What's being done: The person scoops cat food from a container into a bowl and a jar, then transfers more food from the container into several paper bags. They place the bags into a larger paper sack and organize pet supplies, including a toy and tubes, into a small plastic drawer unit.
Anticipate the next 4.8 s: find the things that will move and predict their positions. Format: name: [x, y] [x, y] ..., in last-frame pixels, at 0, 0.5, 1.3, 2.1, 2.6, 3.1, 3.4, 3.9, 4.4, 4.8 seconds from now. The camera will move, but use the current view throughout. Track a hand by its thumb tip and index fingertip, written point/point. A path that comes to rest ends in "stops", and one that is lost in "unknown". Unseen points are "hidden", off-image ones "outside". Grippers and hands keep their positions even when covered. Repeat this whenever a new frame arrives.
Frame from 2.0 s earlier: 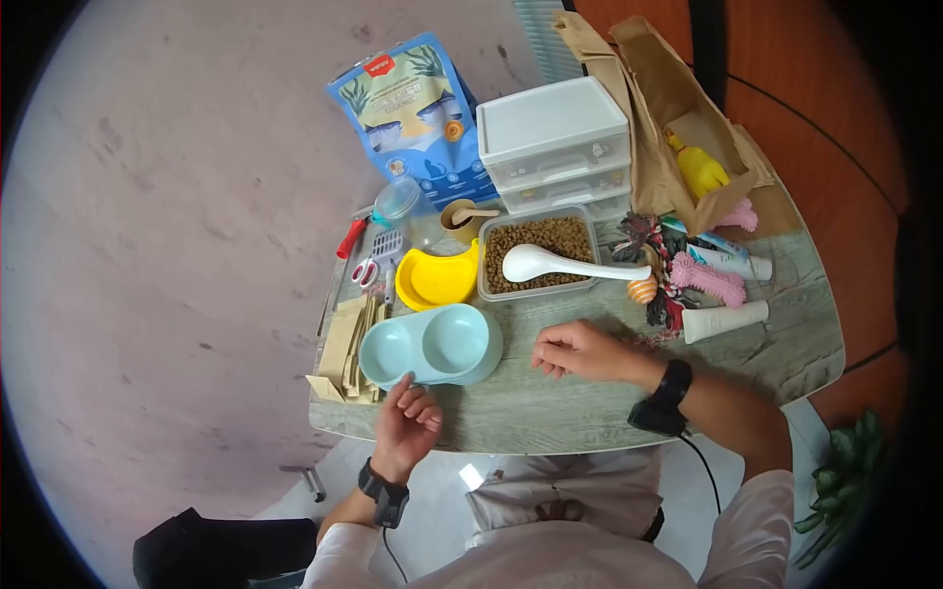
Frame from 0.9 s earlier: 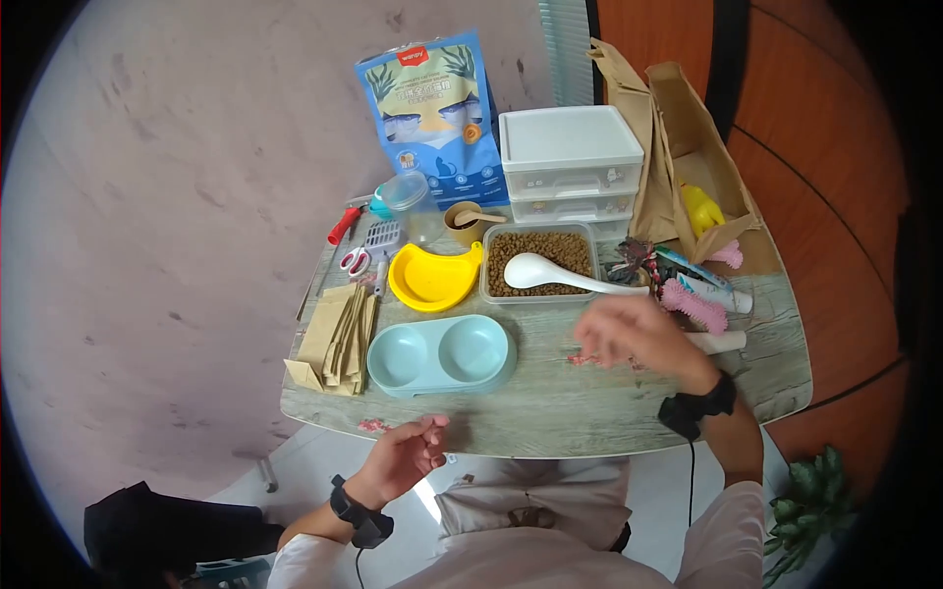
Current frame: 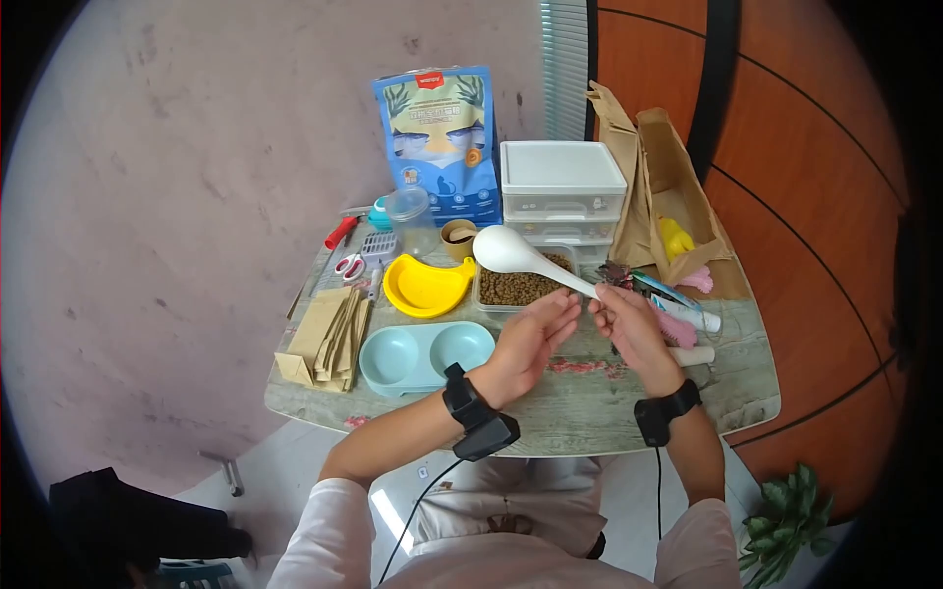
white plastic ladle: [533, 262] [359, 224] [355, 240] stops
small wooden spoon: [466, 233] [466, 233] [466, 233] [467, 233] [469, 227] [520, 226] [560, 236] [551, 254] stops
left hand: [561, 302]/[573, 296] [375, 238]/[388, 234] [346, 251]/[350, 250] [348, 251]/[351, 256] [343, 247]/[345, 259] [373, 316]/[375, 290] [407, 394]/[410, 316] [434, 395]/[444, 319] [574, 435]/[595, 426] [571, 442]/[589, 443]
right hand: [603, 287]/[591, 297] [538, 321]/[521, 333] [518, 315]/[511, 325] [478, 233]/[481, 231] [480, 226]/[483, 225] [540, 244]/[548, 249] [584, 264]/[587, 265] [580, 254]/[583, 252] [566, 237]/[568, 236] [554, 238]/[557, 234]

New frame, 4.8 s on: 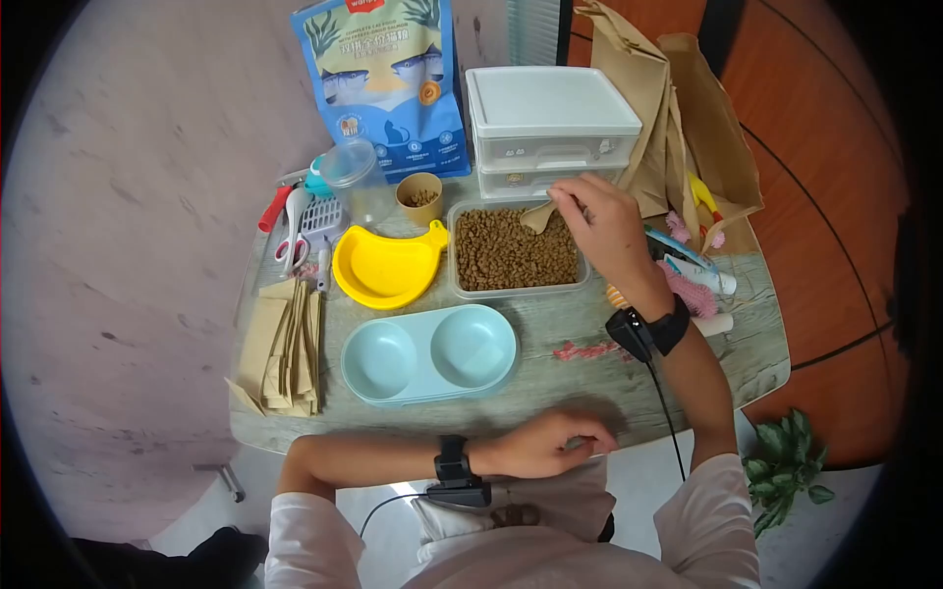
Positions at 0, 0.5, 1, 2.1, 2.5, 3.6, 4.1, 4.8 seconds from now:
small wooden spoon: [545, 212] [534, 225] [540, 229] [485, 306] [474, 320] [561, 217] [559, 226] [545, 219]
right hand: [557, 197]/[560, 191] [559, 196]/[551, 204] [565, 209]/[552, 215] [522, 269]/[514, 277] [511, 312]/[504, 307] [577, 192]/[578, 188] [577, 200]/[568, 211] [581, 187]/[569, 197]

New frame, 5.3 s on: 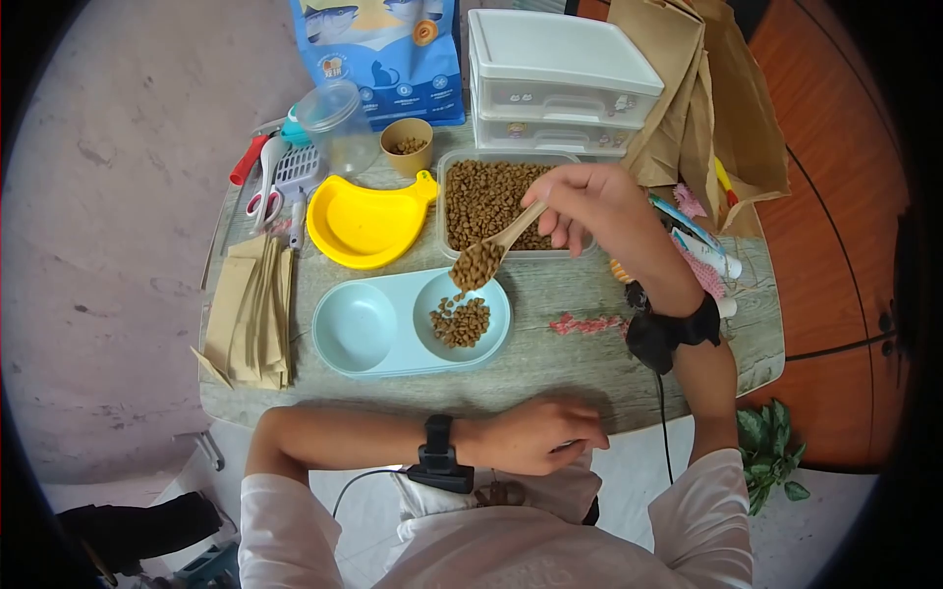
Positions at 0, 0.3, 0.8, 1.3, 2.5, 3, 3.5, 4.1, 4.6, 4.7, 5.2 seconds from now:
small wooden spoon: [501, 241] [486, 273] [474, 273] [481, 269] [548, 189] [544, 188] [538, 184] [490, 276] [475, 271] [475, 298] [485, 286]
right hand: [544, 189]/[526, 205] [506, 247]/[496, 253] [510, 256]/[497, 252] [509, 241]/[503, 239] [578, 161]/[565, 172] [580, 161]/[564, 167] [587, 148]/[568, 159] [518, 234]/[504, 246] [509, 260]/[497, 253] [504, 266]/[495, 264] [512, 244]/[508, 248]

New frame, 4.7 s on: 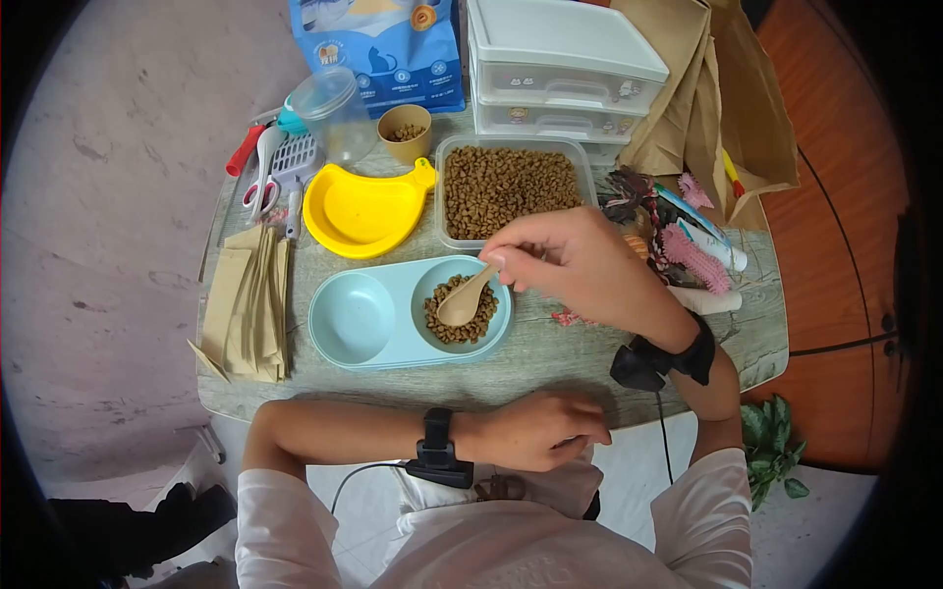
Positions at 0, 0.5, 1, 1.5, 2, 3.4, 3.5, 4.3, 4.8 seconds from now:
small wooden spoon: [473, 289] [484, 276] [500, 246] [564, 165] [542, 181] [499, 255] [490, 263] [479, 275] [497, 275]
right hand: [504, 255]/[495, 253] [512, 232]/[509, 237] [540, 211]/[537, 207] [591, 141]/[592, 139] [577, 155]/[561, 160] [538, 204]/[522, 214] [524, 224]/[512, 230] [512, 240]/[508, 249] [530, 239]/[527, 246]

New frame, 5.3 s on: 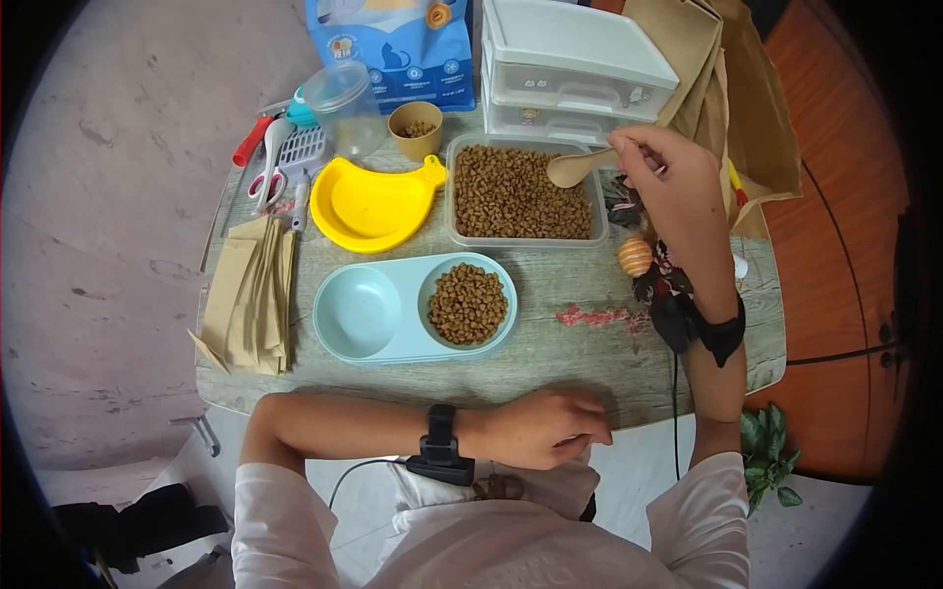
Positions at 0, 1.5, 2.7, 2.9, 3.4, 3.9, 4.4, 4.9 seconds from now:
small wooden spoon: [586, 163] [565, 183] [371, 290] [357, 285] [512, 172] [581, 187] [589, 204] [578, 201]
right hand: [618, 147]/[611, 146] [612, 166]/[598, 170] [412, 263]/[404, 260] [402, 282]/[393, 268] [571, 162]/[559, 152] [602, 180]/[607, 169] [614, 185]/[606, 190] [611, 183]/[597, 187]

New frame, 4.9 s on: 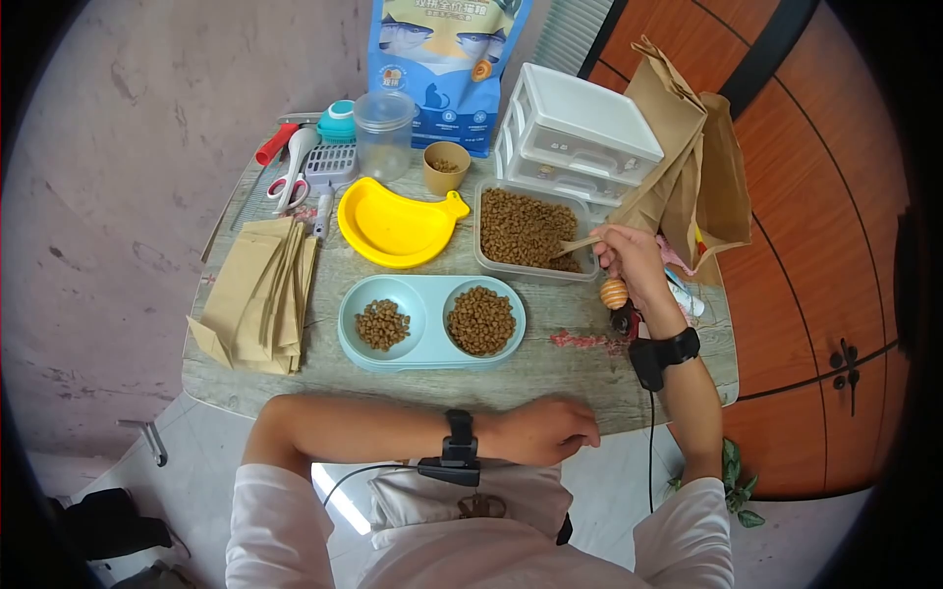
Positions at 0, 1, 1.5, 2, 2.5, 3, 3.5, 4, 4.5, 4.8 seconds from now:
small wooden spoon: [575, 244] [550, 227] [431, 293] [414, 286] [509, 214] [585, 233] [567, 241] [567, 232] [488, 249] [429, 282]
left hand: [577, 446]/[594, 444] [578, 445]/[593, 444] [577, 465]/[587, 464] [576, 465]/[588, 465] [575, 467]/[586, 465] [574, 467]/[587, 466] [582, 459]/[598, 459] [577, 462]/[588, 464] stops
right hand: [603, 232]/[591, 234] [599, 214]/[581, 215] [482, 267]/[464, 272] [459, 297]/[443, 280] [568, 210]/[550, 204] [617, 222]/[613, 218] [601, 228]/[586, 228] [608, 221]/[594, 220] [538, 219]/[519, 226] [475, 254]/[455, 258]

